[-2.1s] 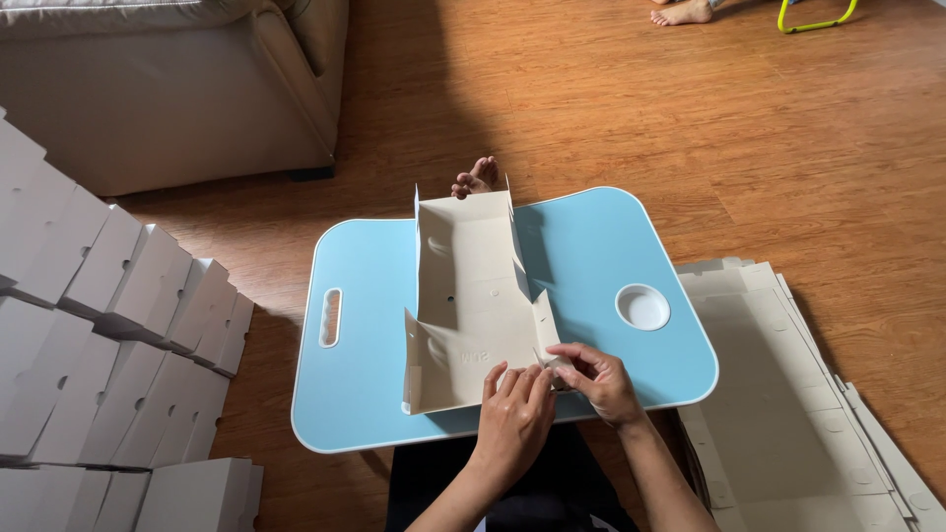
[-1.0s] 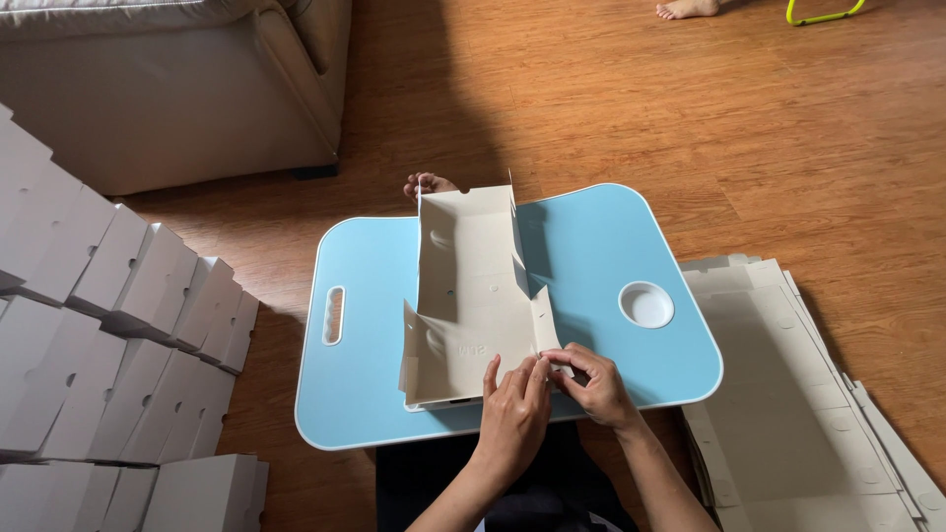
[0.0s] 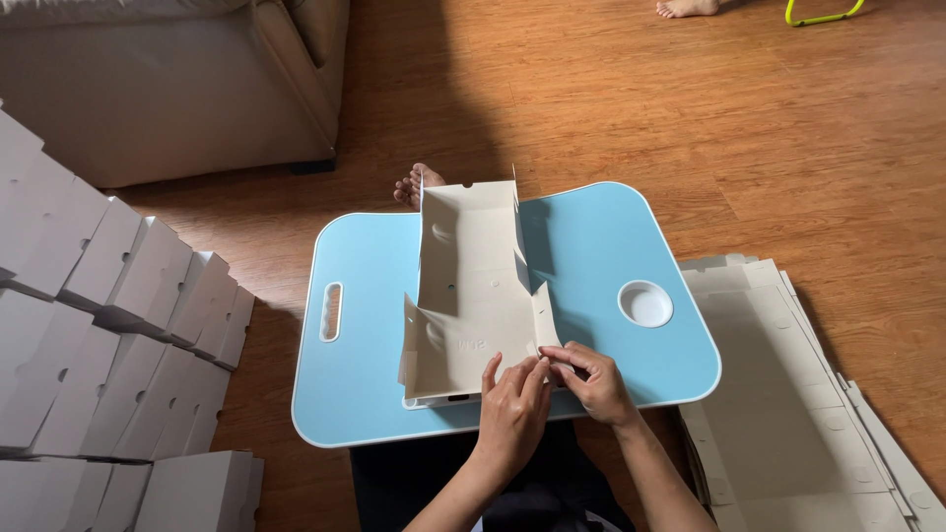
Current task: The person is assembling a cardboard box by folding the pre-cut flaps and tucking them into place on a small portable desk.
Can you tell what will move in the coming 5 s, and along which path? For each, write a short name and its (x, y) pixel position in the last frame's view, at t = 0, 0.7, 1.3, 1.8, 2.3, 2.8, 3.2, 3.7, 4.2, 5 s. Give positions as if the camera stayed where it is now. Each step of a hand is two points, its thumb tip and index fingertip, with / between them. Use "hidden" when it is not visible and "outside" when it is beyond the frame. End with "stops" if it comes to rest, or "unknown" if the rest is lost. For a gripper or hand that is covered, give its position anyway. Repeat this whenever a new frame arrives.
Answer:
left hand: (545, 385)/(545, 360) (541, 377)/(538, 355) (522, 385)/(519, 354) (515, 383)/(515, 360) (520, 383)/(519, 368) (520, 384)/(518, 358) (520, 383)/(518, 359) (526, 389)/(527, 348) (401, 361)/(403, 327) (483, 391)/(490, 367)
right hand: (554, 371)/(541, 349) (559, 361)/(556, 325) (520, 369)/(521, 341) (519, 369)/(520, 343) (525, 367)/(529, 328) (531, 365)/(541, 333) (533, 369)/(534, 350) (530, 366)/(524, 366) (527, 365)/(529, 350) (478, 435)/(476, 396)

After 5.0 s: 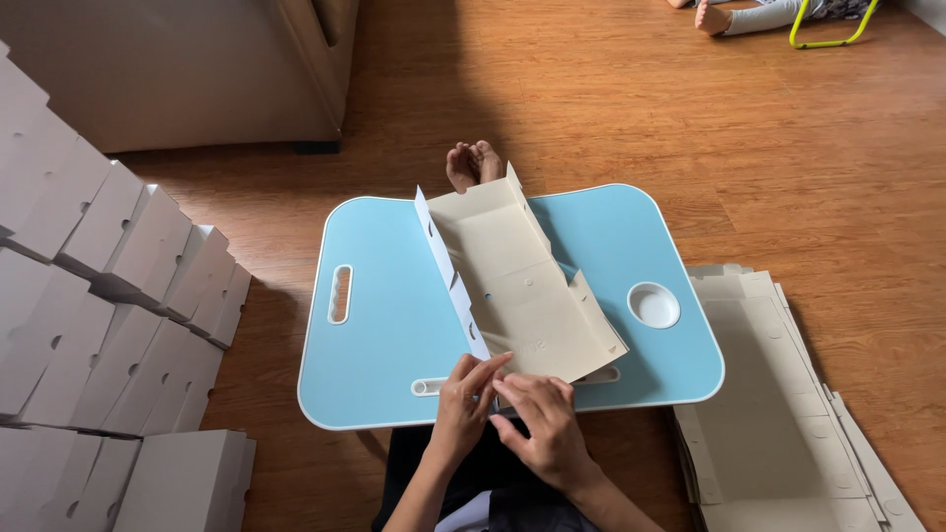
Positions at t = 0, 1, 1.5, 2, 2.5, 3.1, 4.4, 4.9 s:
left hand: (501, 378)/(510, 355) (484, 383)/(482, 354) (496, 389)/(490, 356) (502, 396)/(498, 362) (499, 391)/(493, 358) (498, 373)/(487, 339) (447, 353)/(443, 329) (547, 257)/(539, 247)
right hand: (495, 420)/(497, 382) (508, 406)/(503, 388) (518, 401)/(513, 384) (529, 406)/(524, 383) (531, 406)/(524, 379) (531, 379)/(527, 357) (601, 312)/(592, 299) (575, 311)/(567, 297)

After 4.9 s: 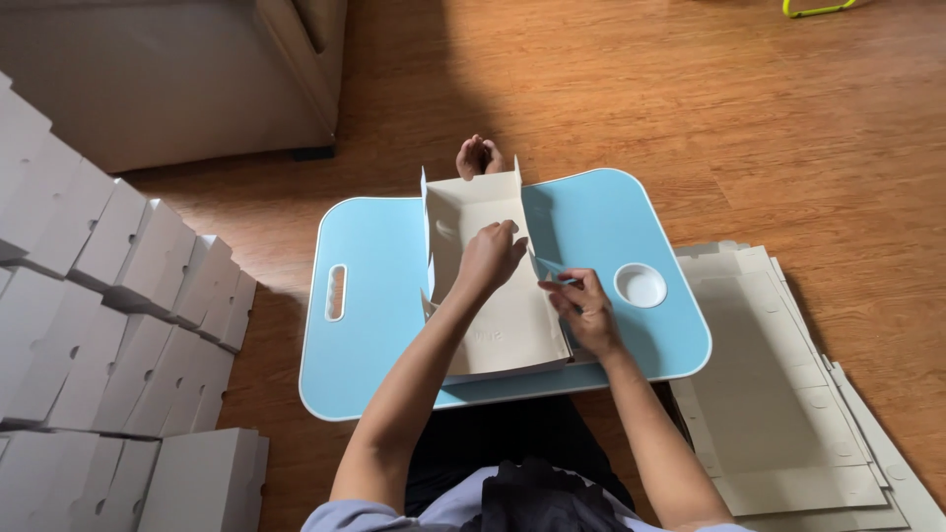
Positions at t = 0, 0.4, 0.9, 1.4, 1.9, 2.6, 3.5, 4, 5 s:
white cardboard box with hinged lid: (485, 273) (480, 273) (453, 240) (456, 239) (455, 238) (457, 237) (470, 251) (488, 248) (484, 246)
left hand: (521, 245)/(513, 235) (514, 246)/(512, 247) (509, 254)/(500, 245) (503, 256)/(505, 247) (499, 252)/(504, 248) (511, 247)/(510, 242) (434, 231)/(437, 198) (430, 237)/(423, 224) (432, 243)/(411, 235)
right hand: (549, 295)/(541, 283) (541, 277)/(538, 276) (521, 245)/(522, 228) (520, 247)/(522, 228) (517, 246)/(520, 228) (515, 235)/(522, 221) (518, 243)/(521, 229) (545, 231)/(543, 218) (446, 261)/(439, 241)

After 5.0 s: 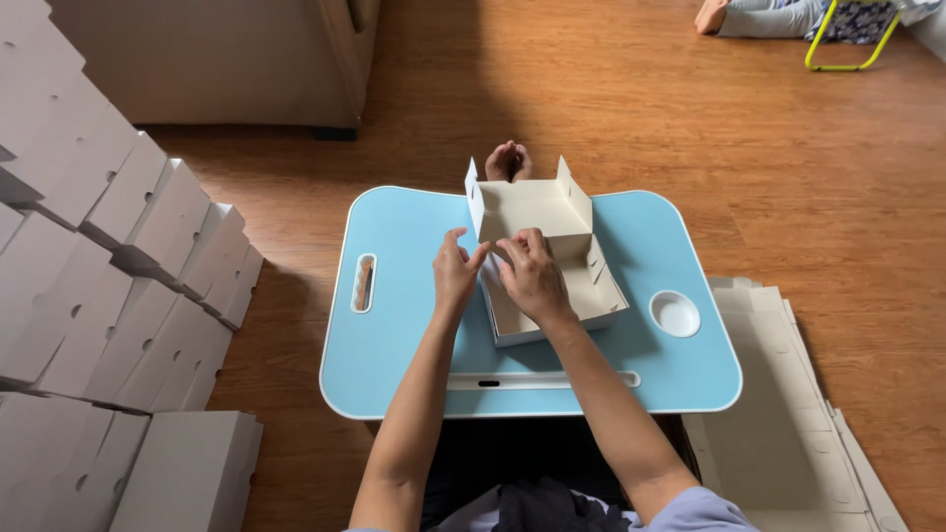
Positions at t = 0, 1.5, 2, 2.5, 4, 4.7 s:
white cardboard box with hinged lid: (542, 254) (561, 251) (562, 252) (559, 263) stops
left hand: (488, 243)/(464, 232) (493, 257)/(494, 241) (495, 264)/(504, 255) (503, 268)/(498, 264) (499, 251)/(489, 242) (487, 260)/(511, 227)
right hand: (503, 265)/(500, 243) (528, 272)/(519, 252) (525, 271)/(515, 253) (514, 278)/(511, 259) (654, 218)/(646, 208) (611, 243)/(607, 243)

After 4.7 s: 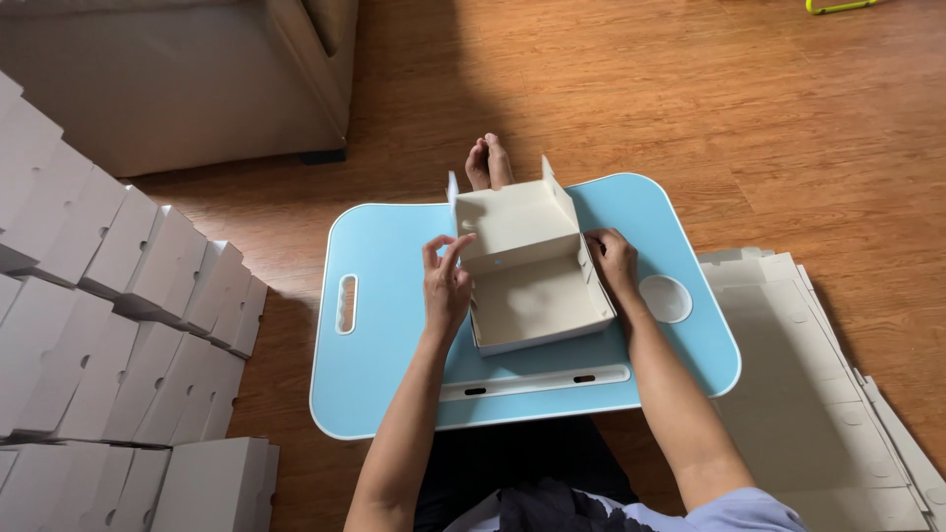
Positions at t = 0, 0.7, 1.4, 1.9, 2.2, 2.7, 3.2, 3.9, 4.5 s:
white cardboard box with hinged lid: (529, 262) (517, 249) (519, 251) (516, 251) (516, 243) (531, 249) (537, 258) (538, 255) (519, 305)
left hand: (457, 271)/(474, 235) (463, 262)/(465, 273) (464, 268)/(474, 248) (458, 276)/(471, 245) (461, 270)/(452, 235) (469, 283)/(471, 234) (473, 282)/(480, 237) (481, 267)/(459, 217) (641, 306)/(607, 269)
right hand: (588, 236)/(585, 236) (588, 239)/(584, 237) (588, 238)/(583, 236) (584, 193)/(577, 188) (595, 192)/(591, 181) (598, 201)/(597, 182) (592, 208)/(611, 176) (583, 224)/(627, 165) (571, 316)/(612, 248)

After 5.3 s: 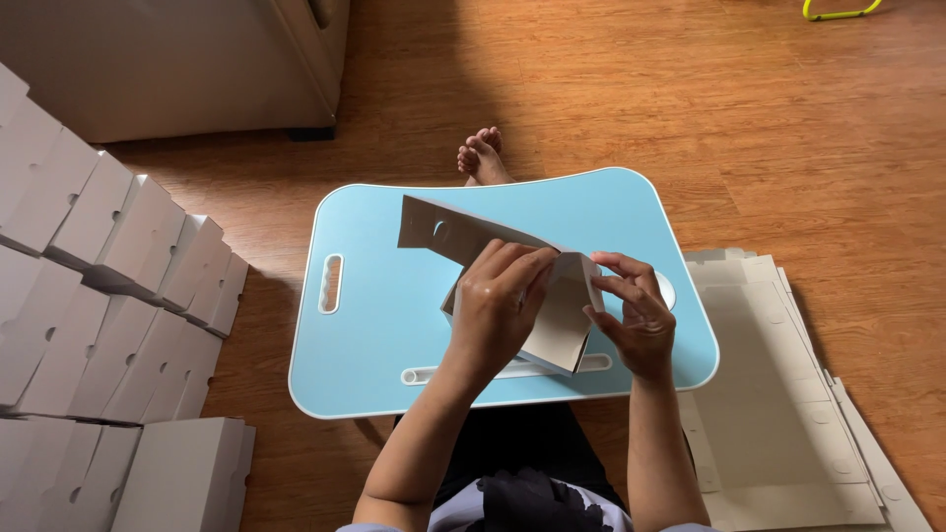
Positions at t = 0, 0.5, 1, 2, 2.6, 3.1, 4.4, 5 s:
white cardboard box with hinged lid: (514, 290) (498, 283) (490, 272) (483, 274) (486, 275) (490, 281) (534, 299) (548, 315)
left hand: (547, 263)/(557, 253) (547, 271)/(559, 273) (543, 275)/(556, 271) (543, 280)/(550, 279) (557, 293)/(565, 283) (561, 312)/(583, 275) (496, 274)/(489, 229) (526, 320)/(511, 302)
right hand: (580, 309)/(592, 276) (580, 288)/(580, 285) (569, 285)/(574, 295) (560, 293)/(571, 277) (563, 296)/(564, 279) (558, 292)/(596, 243) (583, 356)/(580, 337) (546, 313)/(545, 321)

